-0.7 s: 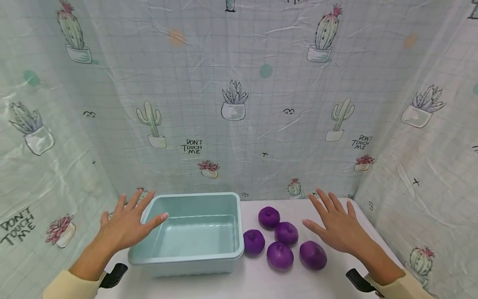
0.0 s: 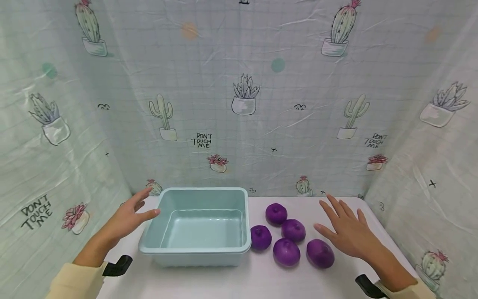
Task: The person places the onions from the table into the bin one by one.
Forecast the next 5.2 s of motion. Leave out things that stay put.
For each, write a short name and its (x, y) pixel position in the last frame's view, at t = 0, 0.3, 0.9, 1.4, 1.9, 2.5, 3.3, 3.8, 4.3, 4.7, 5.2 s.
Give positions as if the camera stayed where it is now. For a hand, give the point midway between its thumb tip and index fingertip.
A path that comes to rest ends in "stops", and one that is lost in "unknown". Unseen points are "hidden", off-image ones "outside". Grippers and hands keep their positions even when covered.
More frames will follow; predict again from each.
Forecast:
left hand: (152, 200) (146, 205) (148, 209) (150, 208) (150, 207) (151, 212) (152, 215) stops
right hand: (316, 214) (317, 217) (317, 221) (318, 224) (318, 228) (319, 230) (318, 232) (318, 233) (319, 234) (321, 235) (322, 245)

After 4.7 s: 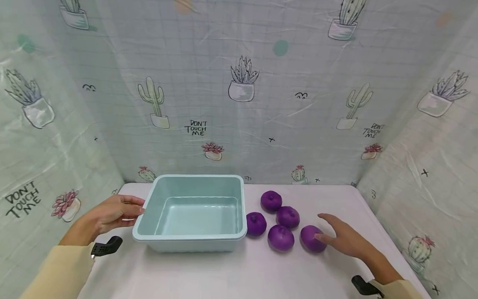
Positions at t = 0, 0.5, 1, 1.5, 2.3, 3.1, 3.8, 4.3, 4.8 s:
purple onion: (313, 239) (313, 239) (312, 239) (313, 239) (316, 233) (300, 227) (278, 215) (266, 211) (254, 208)
right hand: (315, 226) (315, 235) (311, 240) (310, 240) (313, 234) (296, 229) (274, 218) (262, 214) (249, 211)

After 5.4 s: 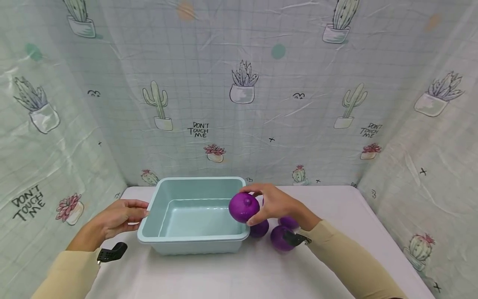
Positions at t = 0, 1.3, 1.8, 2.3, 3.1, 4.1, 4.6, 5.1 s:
purple onion: (244, 207) (215, 199) (201, 193) (190, 191) (184, 193) (179, 203) (179, 204) (184, 218)
right hand: (241, 209) (211, 200) (197, 195) (186, 193) (180, 195) (176, 204) stops

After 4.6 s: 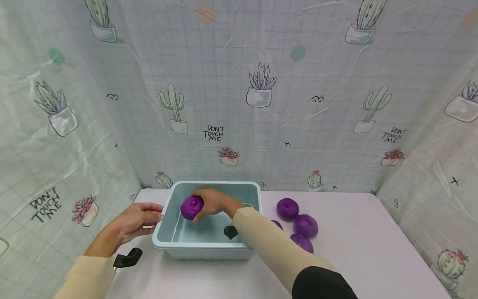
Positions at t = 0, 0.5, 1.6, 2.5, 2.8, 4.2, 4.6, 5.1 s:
purple onion: (193, 208) (198, 224) stops
purple onion: (305, 226) (305, 226) (305, 226) (306, 225) (306, 225) (306, 218) (299, 217) (287, 214)
right hand: (191, 208) (193, 208) (293, 209) (306, 226) (305, 225) (304, 220) (297, 218) (285, 216)

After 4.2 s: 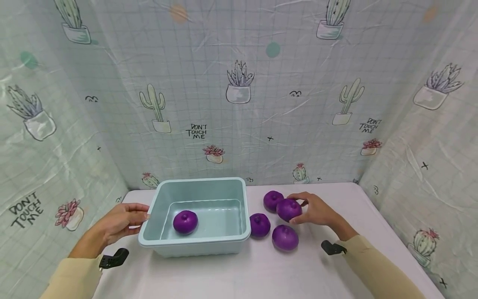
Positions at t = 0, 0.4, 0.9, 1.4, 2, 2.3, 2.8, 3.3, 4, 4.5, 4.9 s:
purple onion: (289, 209) (281, 208) (269, 206) (254, 203) (236, 200) (226, 197) (214, 194) (204, 193) (202, 200) (202, 203) (203, 204)
right hand: (287, 211) (280, 209) (268, 208) (253, 205) (235, 202) (224, 199) (212, 194) (203, 194) (201, 202) stops

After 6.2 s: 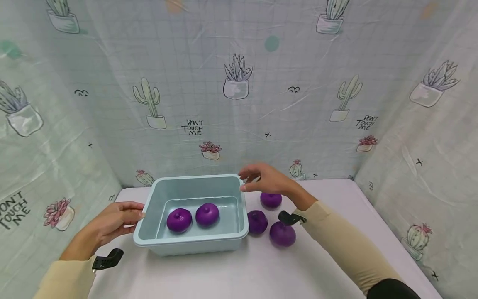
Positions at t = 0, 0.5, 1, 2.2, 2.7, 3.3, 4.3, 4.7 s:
purple onion: (282, 234) (282, 234) (284, 234) (277, 232) (260, 227) (232, 215) (189, 206) (179, 209)
right hand: (238, 183) (280, 216) (281, 233) (275, 232) (259, 228) (232, 217) (189, 209) (178, 212)

